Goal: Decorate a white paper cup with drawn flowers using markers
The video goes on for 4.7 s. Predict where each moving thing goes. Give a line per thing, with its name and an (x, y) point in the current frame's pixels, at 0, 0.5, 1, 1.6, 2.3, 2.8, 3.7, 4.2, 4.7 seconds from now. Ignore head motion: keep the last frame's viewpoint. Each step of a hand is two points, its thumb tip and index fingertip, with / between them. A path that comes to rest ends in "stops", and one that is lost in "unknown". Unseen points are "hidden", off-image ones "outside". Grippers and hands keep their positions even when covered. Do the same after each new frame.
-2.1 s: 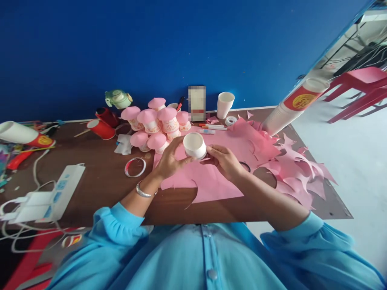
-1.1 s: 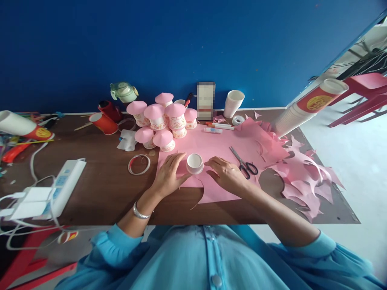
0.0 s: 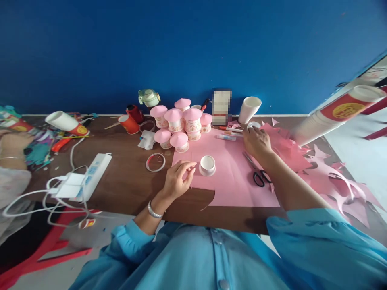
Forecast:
white paper cup: (207, 165) (207, 165) (207, 165) (207, 165) (207, 165) (213, 171) (215, 160) stops
white marker with orange end: (236, 130) (231, 145) (233, 146) (232, 145) (242, 143) (238, 143) (259, 142) (240, 175) (233, 177)
orange marker cap: hidden (214, 146) (215, 146) (215, 147) (212, 152) (221, 156) stops
left hand: (192, 169)/(196, 164) (192, 140)/(193, 135) (218, 152)/(222, 146) (212, 154)/(215, 148) (208, 154)/(213, 151) (209, 181)/(222, 161) (210, 151)/(221, 152) (207, 150)/(217, 157) (210, 152)/(216, 155)
right hand: (246, 135)/(243, 130) (237, 145)/(235, 146) (237, 148)/(232, 147) (239, 146)/(232, 146) (245, 143)/(244, 146) (240, 145)/(241, 151) (260, 136)/(257, 143) (223, 174)/(225, 176) (220, 174)/(220, 176)

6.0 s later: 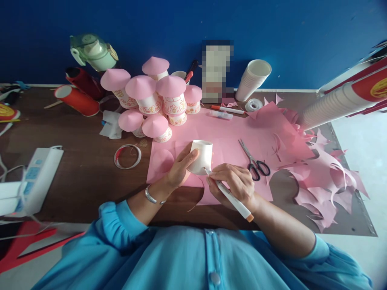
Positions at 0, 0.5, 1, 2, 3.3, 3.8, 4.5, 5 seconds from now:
white marker with orange end: (229, 196) (229, 198) (234, 204) (232, 197) (232, 205) (234, 200) (232, 199) (234, 205)
right hand: (211, 175)/(211, 181) (209, 177)/(210, 184) (211, 181)/(211, 187) (213, 177)/(212, 182) (209, 181)/(211, 188) (213, 177)/(214, 183) (212, 177)/(212, 184) (211, 182)/(212, 189)

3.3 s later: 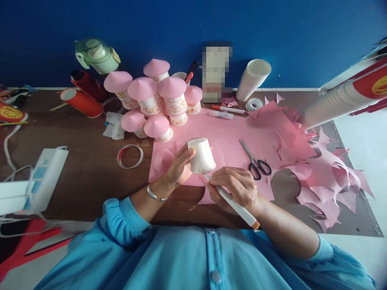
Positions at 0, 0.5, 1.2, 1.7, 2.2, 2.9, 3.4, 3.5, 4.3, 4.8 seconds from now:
left hand: (194, 146)/(205, 144) (195, 145)/(207, 140) (193, 145)/(207, 142) (196, 151)/(204, 142) (193, 146)/(206, 138) (196, 148)/(209, 143) (193, 147)/(208, 140) stops

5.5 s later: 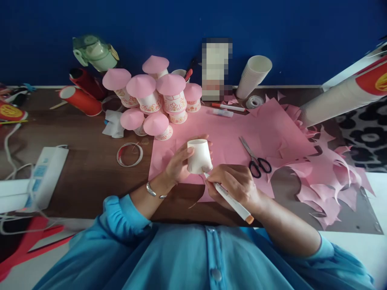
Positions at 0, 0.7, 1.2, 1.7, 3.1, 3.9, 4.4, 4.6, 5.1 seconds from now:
white paper cup: (200, 156) (202, 155) (201, 156) (201, 156) (200, 155) (201, 157) (200, 155) (198, 152) (195, 148)
white marker with orange end: (229, 198) (236, 197) (232, 196) (231, 196) (233, 197) (231, 197) (230, 197) (242, 202) (225, 171)
left hand: (194, 148)/(206, 135) (196, 146)/(207, 136) (197, 147)/(207, 136) (196, 147)/(208, 138) (196, 144)/(206, 134) (196, 146)/(207, 136) (193, 144)/(207, 135) (189, 140)/(203, 132) (187, 136)/(202, 130)
right hand: (209, 177)/(210, 185) (214, 175)/(214, 182) (213, 174)/(212, 180) (211, 174)/(213, 182) (213, 175)/(214, 181) (212, 174)/(212, 181) (211, 177)/(211, 185) (215, 181)/(216, 181) (208, 166)/(207, 160)

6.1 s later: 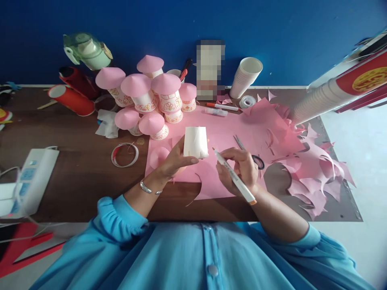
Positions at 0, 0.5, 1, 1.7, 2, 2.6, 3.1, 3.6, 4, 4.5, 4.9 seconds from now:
white marker with orange end: (235, 177) (232, 183) (231, 183) (231, 183) (231, 183) (232, 185) (236, 180) (233, 183) stops
left hand: (199, 161)/(201, 137) (201, 165)/(202, 138) (203, 167)/(203, 135) (203, 167)/(203, 134) (203, 168)/(204, 134) (205, 167)/(205, 133) (196, 158)/(203, 138) (200, 164)/(204, 134) (202, 166)/(206, 133) stops
right hand: (220, 163)/(218, 155) (213, 165)/(214, 169) (213, 165)/(214, 170) (213, 164)/(214, 169) (213, 164)/(213, 169) (213, 167)/(213, 171) (218, 163)/(219, 165) (213, 165)/(216, 170) stops

